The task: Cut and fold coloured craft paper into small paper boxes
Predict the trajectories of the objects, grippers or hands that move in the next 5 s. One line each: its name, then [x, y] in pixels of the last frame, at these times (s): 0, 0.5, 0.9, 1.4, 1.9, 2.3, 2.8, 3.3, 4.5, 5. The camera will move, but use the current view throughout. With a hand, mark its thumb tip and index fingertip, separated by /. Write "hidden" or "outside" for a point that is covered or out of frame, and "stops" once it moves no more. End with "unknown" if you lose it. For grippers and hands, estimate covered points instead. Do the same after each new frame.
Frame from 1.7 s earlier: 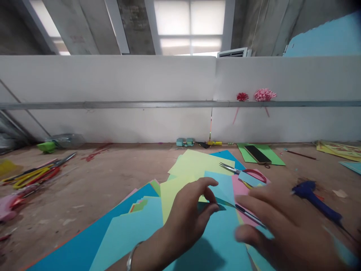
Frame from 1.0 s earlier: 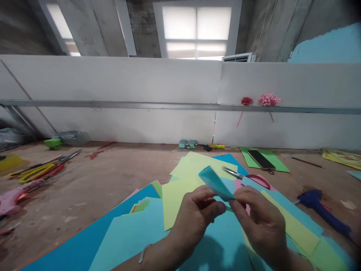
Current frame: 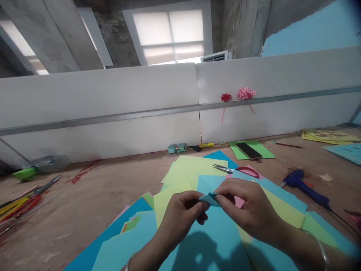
light blue origami paper piece: [210, 199] [210, 193] [206, 195] [210, 202] [214, 202] [204, 195] [206, 197] [207, 199] [208, 196] [205, 197]
left hand: [209, 203]/[209, 207] [207, 203]/[203, 191] [196, 197]/[204, 197] [199, 198]/[203, 205] [201, 201]/[209, 198] [198, 195]/[205, 192] [202, 200]/[207, 202] [202, 202]/[207, 208] [200, 199]/[205, 203] [196, 198]/[200, 200]
right hand: [217, 194]/[215, 205] [216, 188]/[234, 202] [209, 191]/[218, 189] [207, 200]/[208, 204] [208, 203]/[203, 194] [221, 190]/[214, 192] [221, 201]/[212, 202] [213, 200]/[215, 203] [214, 196]/[209, 195] [212, 191]/[210, 197]

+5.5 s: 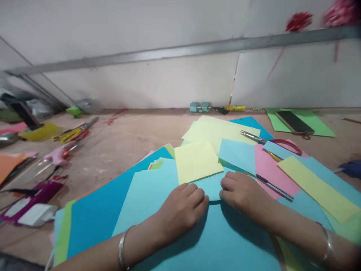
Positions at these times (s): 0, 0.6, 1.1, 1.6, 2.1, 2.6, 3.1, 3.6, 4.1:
light blue origami paper piece: [214, 199] [209, 201] [215, 202] [206, 204] [212, 202] [209, 203] [211, 203] [211, 203] [208, 194]
left hand: [206, 198]/[204, 202] [205, 204]/[198, 212] [202, 215]/[201, 221] [206, 215]/[203, 213] [206, 212]/[201, 212] [213, 232]/[202, 202] [211, 234]/[199, 203] [198, 201]/[192, 202] [200, 198]/[199, 202]
right hand: [222, 187]/[229, 199] [217, 206]/[217, 215] [233, 218]/[227, 221] [215, 208]/[201, 192] [242, 211]/[235, 208] [228, 211]/[214, 194] [237, 211]/[221, 199] [228, 199]/[238, 213] [222, 193]/[214, 191]

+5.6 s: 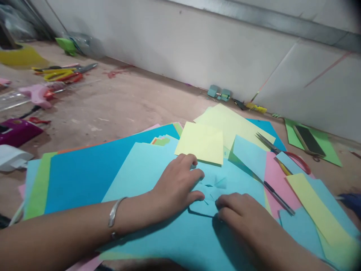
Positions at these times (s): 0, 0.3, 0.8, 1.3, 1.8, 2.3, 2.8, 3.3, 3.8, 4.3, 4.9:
light blue origami paper piece: [210, 195] [209, 197] [208, 200] [212, 202] [213, 202] [213, 199] [213, 193] [210, 193] [207, 192] [211, 191] [197, 205]
left hand: [200, 194]/[200, 180] [201, 196]/[202, 188] [201, 193]/[201, 192] [200, 192]/[200, 192] [197, 196]/[202, 197] [193, 229]/[188, 203] [197, 199]/[190, 191] [198, 198]/[189, 185] [179, 193]/[170, 187] [188, 200]/[191, 187] [194, 179]/[200, 180]
right hand: [231, 213]/[223, 220] [227, 204]/[216, 201] [226, 193]/[220, 202] [238, 207]/[230, 212] [231, 214]/[232, 214] [238, 203]/[232, 213] [226, 205]/[233, 206] [220, 203]/[229, 200] [235, 204]/[240, 204] [230, 179]/[227, 174] [229, 190]/[217, 183]

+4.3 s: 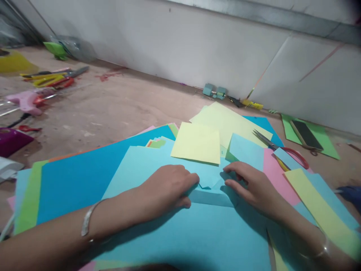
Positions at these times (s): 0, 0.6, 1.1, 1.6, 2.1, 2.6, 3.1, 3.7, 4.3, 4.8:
light blue origami paper piece: [210, 191] [195, 206] [210, 198] [207, 191] [208, 190] [203, 192] [206, 190] [205, 198] [200, 201] [204, 207]
left hand: [187, 201]/[189, 188] [191, 180]/[197, 181] [209, 195]/[202, 191] [190, 190]/[183, 195] [198, 197]/[184, 193] [181, 199]/[164, 188] [191, 182]/[192, 180] [191, 209]/[188, 202] [195, 182]/[187, 177] [190, 184]/[189, 187]
right hand: [228, 178]/[225, 173] [227, 190]/[214, 183] [216, 199]/[218, 204] [220, 191]/[228, 197] [218, 198]/[230, 196] [229, 197]/[237, 200] [227, 197]/[230, 196] [221, 210]/[212, 214] [209, 221]/[207, 189] [217, 203]/[218, 185]

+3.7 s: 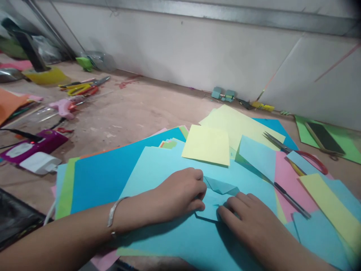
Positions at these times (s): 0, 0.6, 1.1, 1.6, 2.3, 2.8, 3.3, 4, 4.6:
light blue origami paper piece: [215, 199] [210, 201] [214, 207] [229, 192] [221, 205] [215, 210] [219, 220] stops
left hand: [201, 209]/[199, 201] [205, 182]/[197, 177] [200, 184]/[199, 187] [221, 178]/[215, 179] [227, 195]/[216, 196] [218, 190]/[214, 196] [214, 198]/[220, 194] [215, 201]/[222, 201] [215, 201]/[223, 206]
right hand: [231, 211]/[222, 214] [219, 222]/[217, 190] [227, 204]/[228, 186] [234, 192]/[230, 188] [234, 198]/[232, 202] [233, 204]/[227, 204] [227, 199]/[228, 195] [231, 197]/[231, 199] [225, 203]/[226, 205]

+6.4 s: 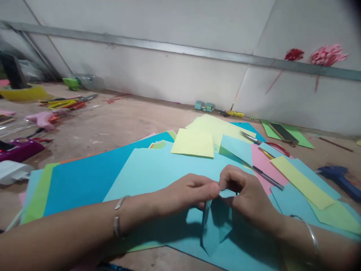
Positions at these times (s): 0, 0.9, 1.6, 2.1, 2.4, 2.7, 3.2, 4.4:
light blue origami paper piece: [217, 218] [215, 226] [208, 221] [206, 226] [206, 210] [217, 218] [211, 229] [215, 167]
left hand: [227, 196]/[222, 202] [204, 195]/[213, 202] [207, 193]/[221, 195] [209, 197]/[221, 198] [209, 162]/[224, 179] [210, 169]/[218, 190] [213, 175]/[220, 196] [213, 181]/[212, 179]
right hand: [223, 194]/[224, 193] [226, 192]/[216, 199] [216, 189]/[219, 196] [222, 191]/[225, 210] [220, 182]/[216, 190] [222, 185]/[219, 194] [219, 190]/[226, 204] [215, 176]/[220, 180]

